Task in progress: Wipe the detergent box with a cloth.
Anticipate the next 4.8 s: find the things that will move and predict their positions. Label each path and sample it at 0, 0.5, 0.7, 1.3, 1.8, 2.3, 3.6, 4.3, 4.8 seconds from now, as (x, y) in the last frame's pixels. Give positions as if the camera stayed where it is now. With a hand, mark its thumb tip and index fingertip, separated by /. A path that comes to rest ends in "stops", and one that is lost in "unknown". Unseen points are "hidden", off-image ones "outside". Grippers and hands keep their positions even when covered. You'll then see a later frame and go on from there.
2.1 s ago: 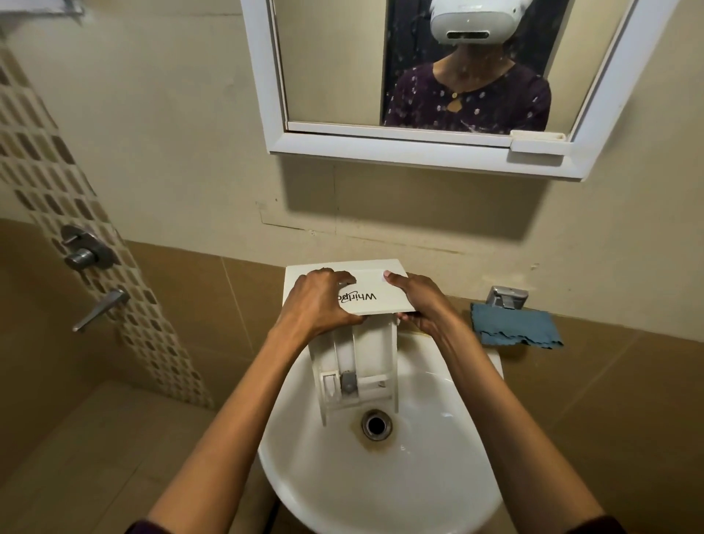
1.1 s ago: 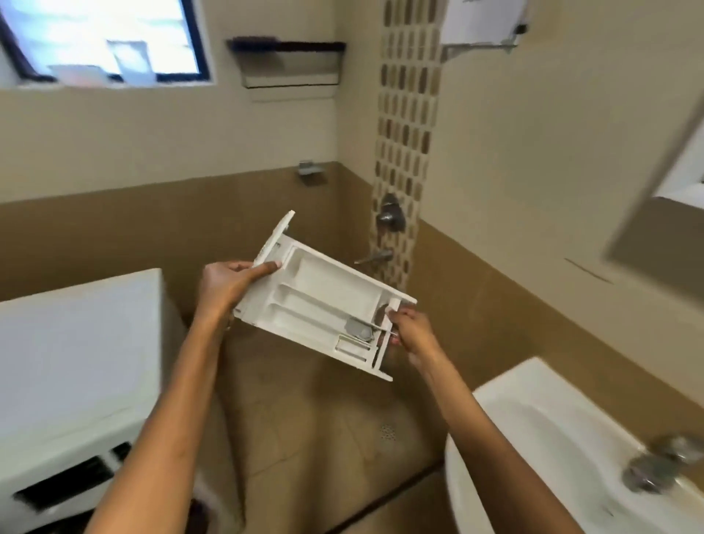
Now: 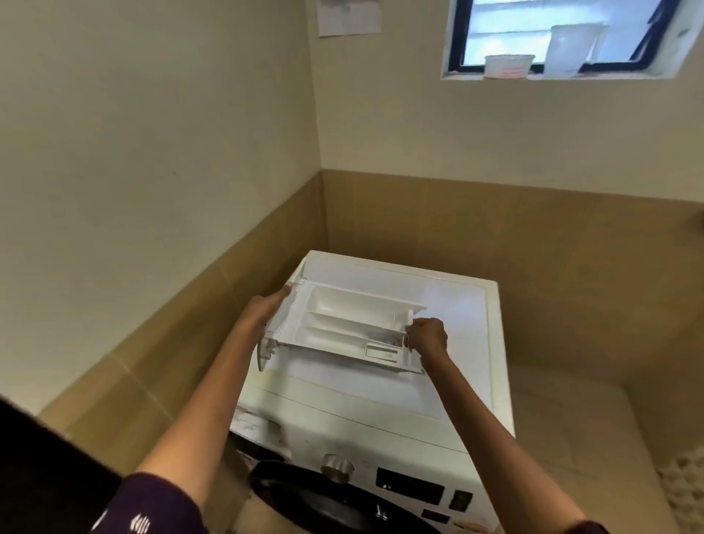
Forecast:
white detergent drawer: (343, 326) (316, 327) (318, 332) (317, 329) stops
left hand: (294, 283)/(285, 303) (277, 283)/(266, 303) (280, 289)/(270, 309) (281, 287)/(268, 297) (411, 303)/(414, 312) unknown
right hand: (411, 331)/(404, 335) (366, 340)/(362, 341) (365, 346)/(364, 348) (363, 338)/(373, 335) (457, 314)/(448, 304) unknown

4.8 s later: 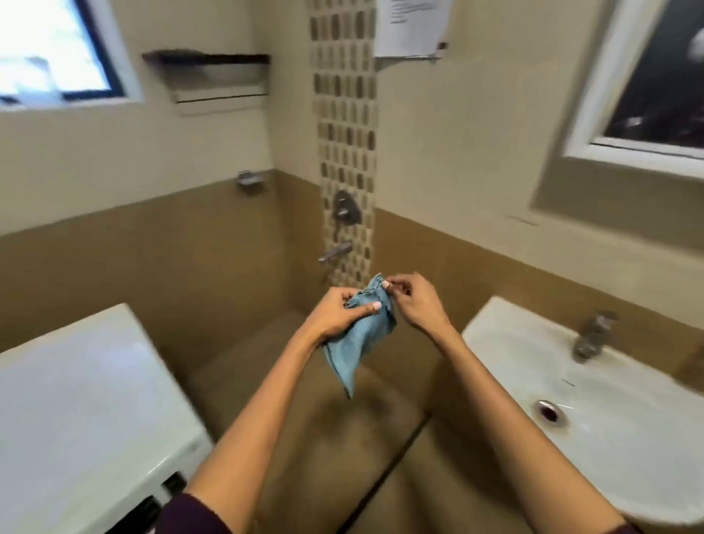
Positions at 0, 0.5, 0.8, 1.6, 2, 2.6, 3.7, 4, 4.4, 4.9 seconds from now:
blue cloth: (359, 333) outside outside outside outside outside outside outside outside outside
left hand: (379, 306)/(375, 313) (21, 347)/(40, 353) outside outside outside outside outside outside outside outside
right hand: (384, 284)/(378, 288) (64, 375)/(48, 377) outside outside outside outside outside outside outside outside

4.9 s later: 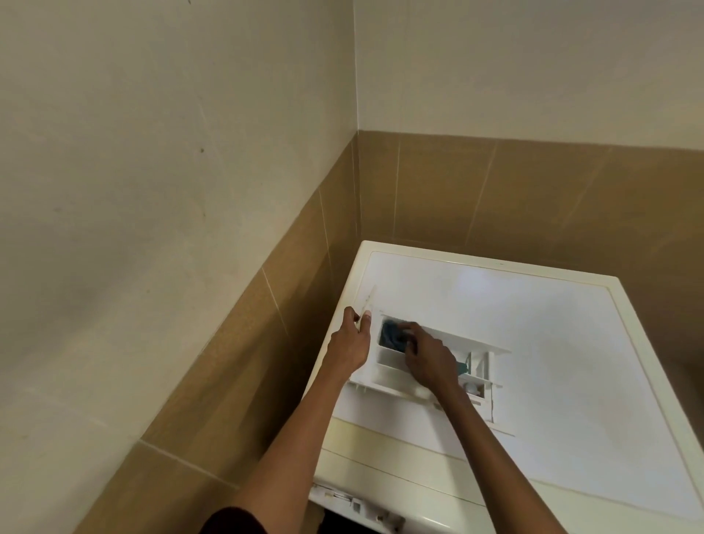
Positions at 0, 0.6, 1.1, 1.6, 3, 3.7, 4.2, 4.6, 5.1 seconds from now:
blue cloth: (400, 339) (434, 356) (422, 352) (490, 356) (407, 358) (403, 370) (410, 378) (446, 391) (519, 399)
right hand: (410, 340)/(398, 325) (404, 335)/(408, 348) (394, 336)/(391, 349) (474, 334)/(476, 343) (387, 361)/(386, 356) (384, 397)/(380, 404) (389, 379)/(387, 377) (467, 416)/(442, 404) (545, 411)/(521, 396)

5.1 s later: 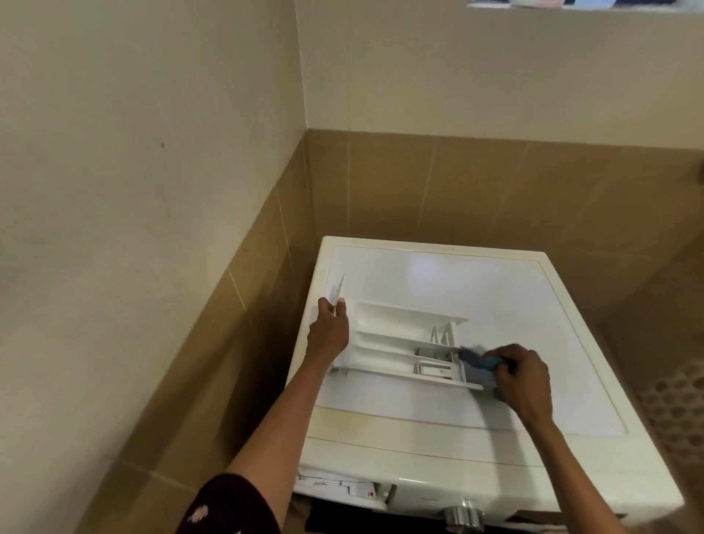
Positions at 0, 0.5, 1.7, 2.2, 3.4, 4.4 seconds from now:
blue cloth: (482, 361) (468, 366) (352, 332) (348, 317) (420, 322) (380, 320)
left hand: (341, 299)/(335, 308) (338, 299)/(335, 306) (327, 295)/(331, 305) (327, 297)/(328, 302) (341, 297)/(336, 311) (340, 297)/(335, 309)
right hand: (504, 368)/(483, 359) (489, 374)/(470, 366) (357, 349)/(337, 352) (348, 323)/(339, 312) (423, 310)/(414, 303) (379, 331)/(367, 322)

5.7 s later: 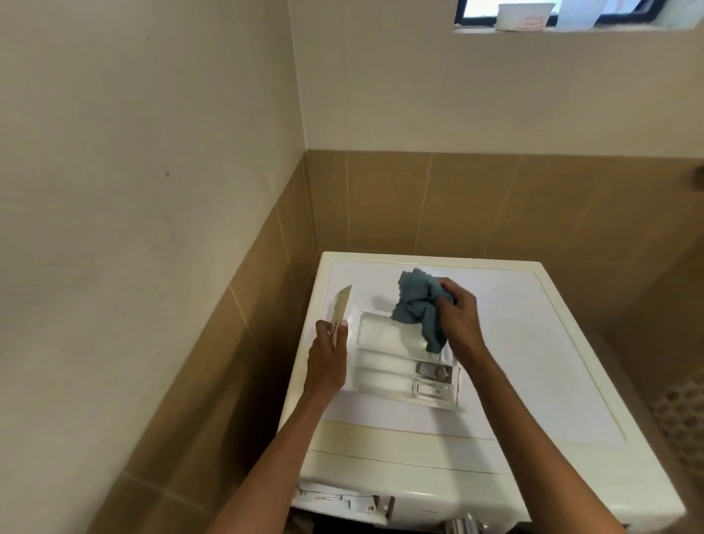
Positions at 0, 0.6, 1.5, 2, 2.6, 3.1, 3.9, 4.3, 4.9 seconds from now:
white detergent drawer: (398, 360) (404, 375) (398, 373) (398, 373) (399, 374) (401, 374) (399, 372) (394, 372) (419, 378)
blue cloth: (421, 305) (382, 326) (433, 347) (431, 345) (395, 343) (413, 358) (388, 334) (418, 341) (447, 341)
left hand: (344, 322)/(340, 331) (326, 316)/(359, 332) (331, 319)/(330, 300) (332, 314)/(328, 296) (340, 318)/(328, 293) (339, 326)/(330, 299) (338, 325)/(328, 298) (339, 324)/(327, 295) (364, 304)/(353, 294)
right hand: (437, 296)/(421, 284) (389, 336)/(375, 321) (424, 347)/(415, 348) (435, 355)/(421, 348) (400, 355)/(389, 345) (365, 335)/(361, 343) (392, 325)/(391, 334) (359, 321)/(360, 337) (439, 331)/(428, 333)

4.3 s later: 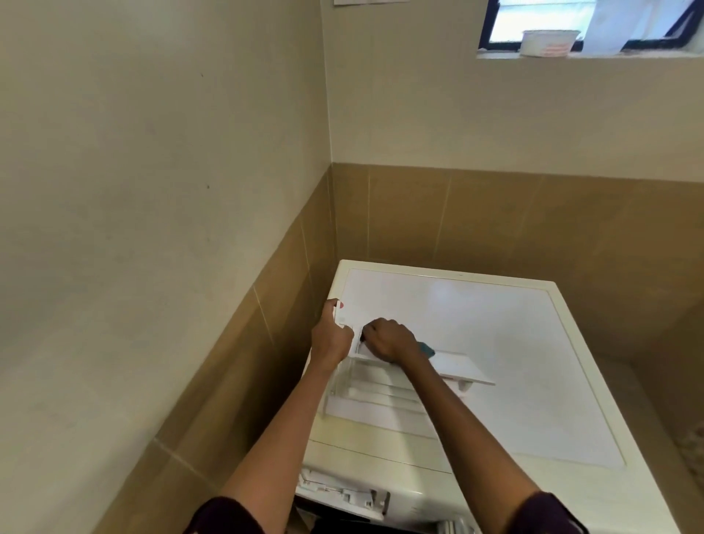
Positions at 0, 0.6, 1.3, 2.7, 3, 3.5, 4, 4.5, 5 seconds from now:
white detergent drawer: (396, 375) (418, 383) (439, 386) (428, 387) (435, 396) (434, 388) (419, 397) (415, 400) (413, 398)
blue cloth: (421, 349) (445, 350) (416, 366) (451, 366) (430, 376) (471, 383) (441, 375) (443, 381) (438, 378)
left hand: (347, 327)/(338, 300) (371, 310)/(362, 300) (369, 319)/(378, 305) (367, 332)/(370, 316) (366, 329)/(373, 320) (376, 323)/(373, 315) (357, 374)/(360, 364) (351, 370)/(350, 349) (393, 356)/(359, 332)
right hand: (367, 326)/(367, 341) (438, 339)/(429, 342) (382, 377)/(378, 362) (462, 367)/(441, 362) (405, 367)/(389, 352) (448, 369)/(438, 369) (447, 408)/(433, 391) (443, 406)/(431, 396) (425, 413)/(411, 390)

